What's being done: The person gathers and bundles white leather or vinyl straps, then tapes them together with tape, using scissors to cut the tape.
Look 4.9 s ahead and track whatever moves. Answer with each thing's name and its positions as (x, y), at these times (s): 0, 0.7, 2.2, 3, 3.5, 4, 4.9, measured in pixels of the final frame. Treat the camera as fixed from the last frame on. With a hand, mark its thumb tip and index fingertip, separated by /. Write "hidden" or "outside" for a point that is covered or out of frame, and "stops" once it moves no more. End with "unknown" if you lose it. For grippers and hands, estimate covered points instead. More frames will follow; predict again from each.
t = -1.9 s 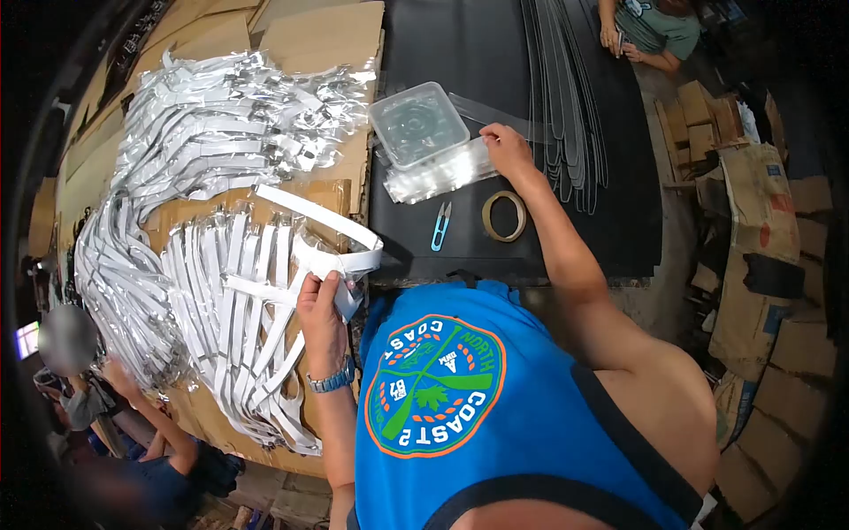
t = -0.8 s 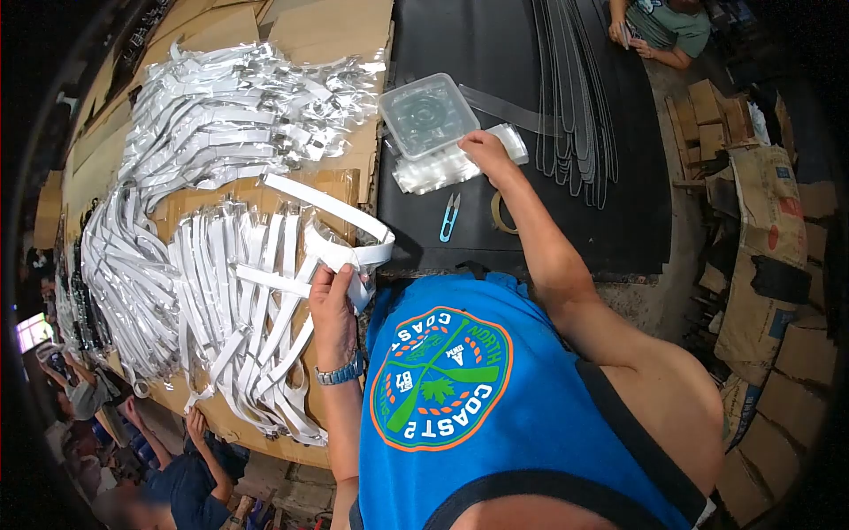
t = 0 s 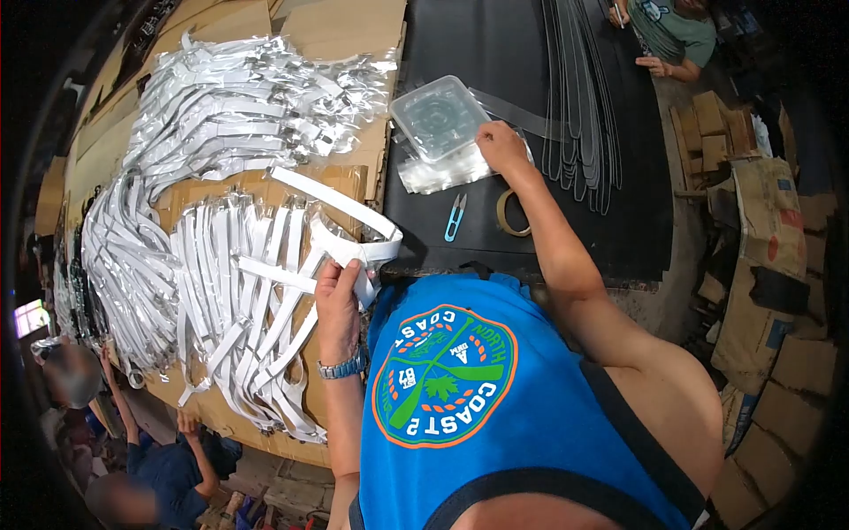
right hand: (483, 133)/(479, 131) (372, 276)/(362, 267) (361, 262)/(365, 267) (368, 262)/(376, 265) (393, 267)/(409, 267) (415, 257)/(421, 254) (427, 247)/(430, 242)

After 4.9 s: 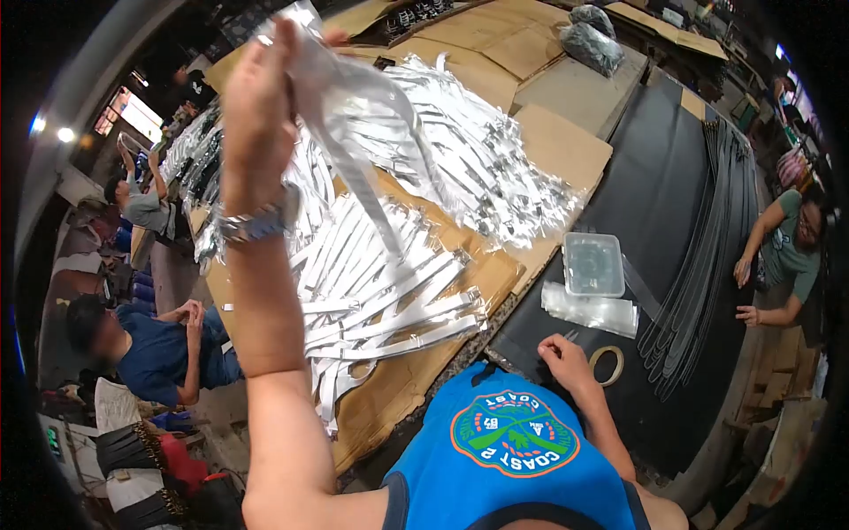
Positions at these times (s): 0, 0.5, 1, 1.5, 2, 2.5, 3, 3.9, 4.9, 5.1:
white Y-shaped suspender strap: (325, 77) (306, 15) (349, 20) (451, 102) hidden hidden hidden hidden hidden hidden
small clear plastic sleeve: hidden hidden hidden hidden hidden hidden (547, 343) (583, 318) (522, 351) (516, 349)
left hand: (302, 31)/(314, 20) outside outside (474, 123)/(462, 107) (501, 168)/(490, 117) (527, 315)/(528, 309) (542, 331)/(548, 330) (570, 311)/(573, 316) (522, 332)/(518, 334) (516, 330)/(510, 337)
right hand: (543, 350)/(545, 349) (528, 357)/(530, 356) (532, 325)/(535, 323) (548, 325)/(551, 324) (545, 330)/(548, 327) (530, 349)/(529, 348) (556, 330)/(552, 326) (602, 320)/(597, 323) (519, 350)/(518, 350) (517, 349)/(515, 348)

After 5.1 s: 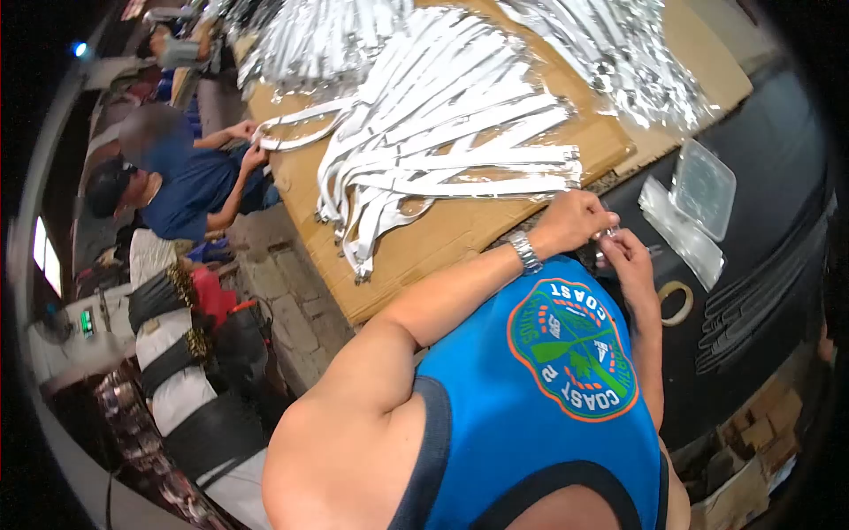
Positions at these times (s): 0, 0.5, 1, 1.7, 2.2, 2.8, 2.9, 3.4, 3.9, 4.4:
white Y-shaped suspender strap: hidden hidden hidden hidden (348, 118) outside outside (584, 109) (613, 125) (634, 130)
small clear plastic sleeve: (604, 244) (586, 243) (585, 216) (634, 236) (644, 249) (641, 242) (643, 246) (603, 218) (619, 239) (637, 237)
left hand: (613, 223)/(602, 227) (594, 208)/(586, 216) (538, 175)/(534, 179) (330, 171)/(328, 169) (327, 122)/(320, 125) outside (543, 22)/(549, 18) (602, 140)/(607, 135) (628, 183)/(634, 178) (631, 152)/(627, 138)
right hand: (604, 243)/(602, 242) (599, 239)/(598, 239) (596, 236)/(602, 235) (638, 252)/(637, 250) (649, 239)/(656, 246) (641, 253)/(646, 254) (638, 256)/(643, 255) (605, 225)/(609, 220) (623, 233)/(628, 230) (640, 253)/(642, 252)

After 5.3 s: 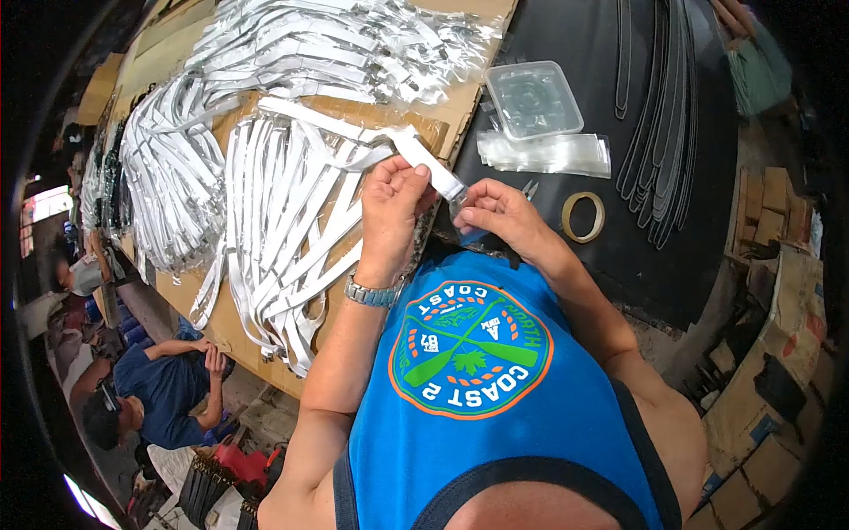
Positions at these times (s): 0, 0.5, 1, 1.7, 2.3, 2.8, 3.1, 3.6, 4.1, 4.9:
white Y-shaped suspender strap: (395, 138) (409, 145) (423, 144) (448, 154) (449, 167) (450, 172) stops
small clear plastic sleeve: (464, 219) (468, 238) (482, 235) (479, 230) (467, 218) hidden hidden hidden hidden hidden
left hand: (422, 168)/(416, 159) (418, 160)/(434, 164) (440, 175)/(437, 167) (435, 164)/(432, 174) (437, 177)/(438, 185) (450, 199)/(443, 194) (444, 206)/(435, 195) (436, 192)/(429, 197) (438, 191)/(432, 199) (463, 220)/(460, 214)
right hand: (465, 212)/(461, 205) (474, 227)/(469, 223) (474, 213)/(470, 209) (472, 202)/(467, 200) (461, 191)/(459, 186) (468, 155)/(463, 161) (461, 157)/(458, 162) (458, 184)/(456, 188) (459, 180)/(455, 186) (462, 172)/(459, 176)

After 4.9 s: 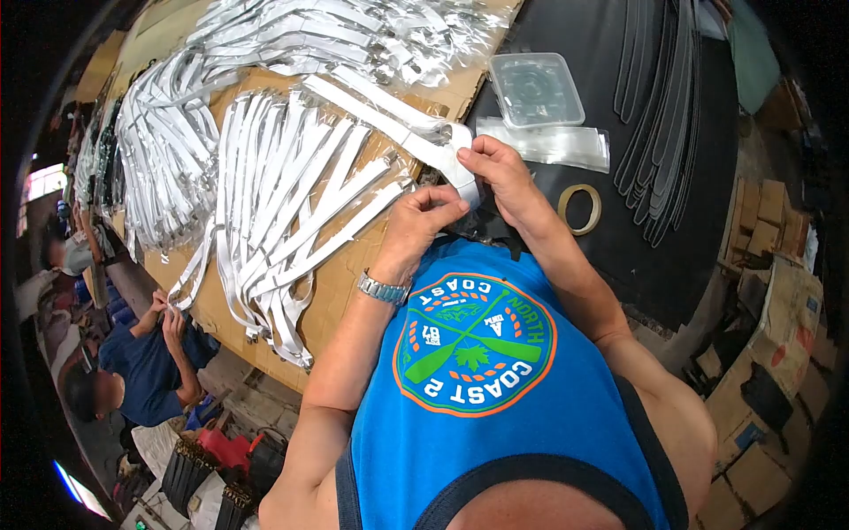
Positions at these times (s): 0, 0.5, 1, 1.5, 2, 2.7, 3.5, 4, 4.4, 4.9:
white Y-shaped suspender strap: (450, 155) (445, 156) (437, 161) (442, 163) (440, 165) (435, 163) (431, 162) (414, 175) stops
left hand: (460, 202)/(457, 197) (432, 171)/(432, 175) (444, 175)/(436, 168) (442, 176)/(437, 170) (439, 178)/(435, 171) (434, 177)/(430, 173) (423, 174)/(423, 179) (412, 183)/(413, 189) (424, 194)/(417, 183) (418, 187)/(408, 175)
right hand: (462, 153)/(459, 158) (456, 159)/(455, 166) (453, 162)/(448, 164) (561, 137)/(562, 135) (555, 127)/(564, 126) (576, 124)/(573, 115) (571, 123)/(563, 111) (440, 183)/(420, 164) (427, 189)/(414, 173) (445, 179)/(432, 152)

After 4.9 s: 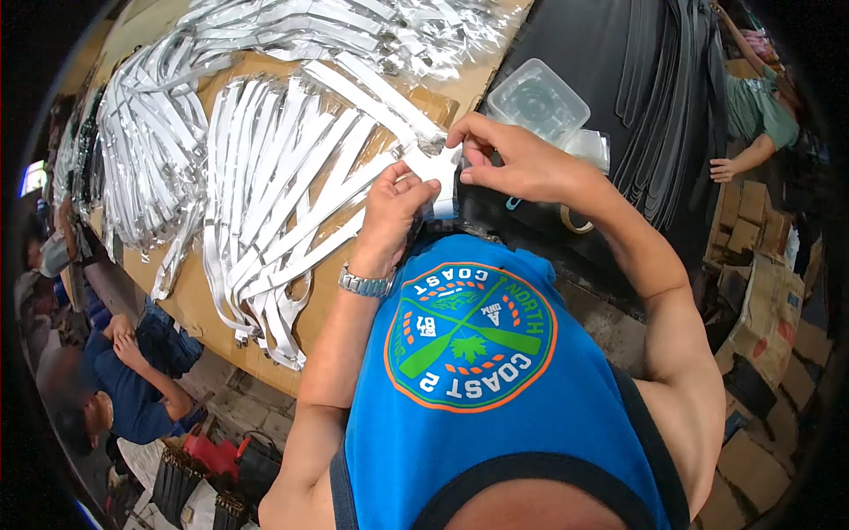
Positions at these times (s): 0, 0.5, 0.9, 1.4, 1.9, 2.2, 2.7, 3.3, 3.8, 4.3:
white Y-shaped suspender strap: (434, 166) (445, 164) (446, 161) (445, 167) (447, 171) (441, 172) (441, 176) (443, 177) (456, 164) (442, 153)
left hand: (436, 182)/(423, 170) (432, 170)/(440, 168) (439, 177)/(443, 177) (436, 183)/(441, 166) (438, 182)/(440, 162) (449, 184)/(437, 158) (431, 167)/(417, 146) (436, 170)/(423, 147) (448, 174)/(431, 152) (426, 154)/(413, 139)
right hand: (470, 175)/(456, 147) (465, 173)/(456, 135) (467, 174)/(465, 135) (453, 148)/(449, 118) (455, 156)/(459, 126) (451, 160)/(453, 129) (450, 163)/(446, 126) (450, 164)/(447, 121) (474, 199)/(484, 151) (466, 243)/(471, 177)

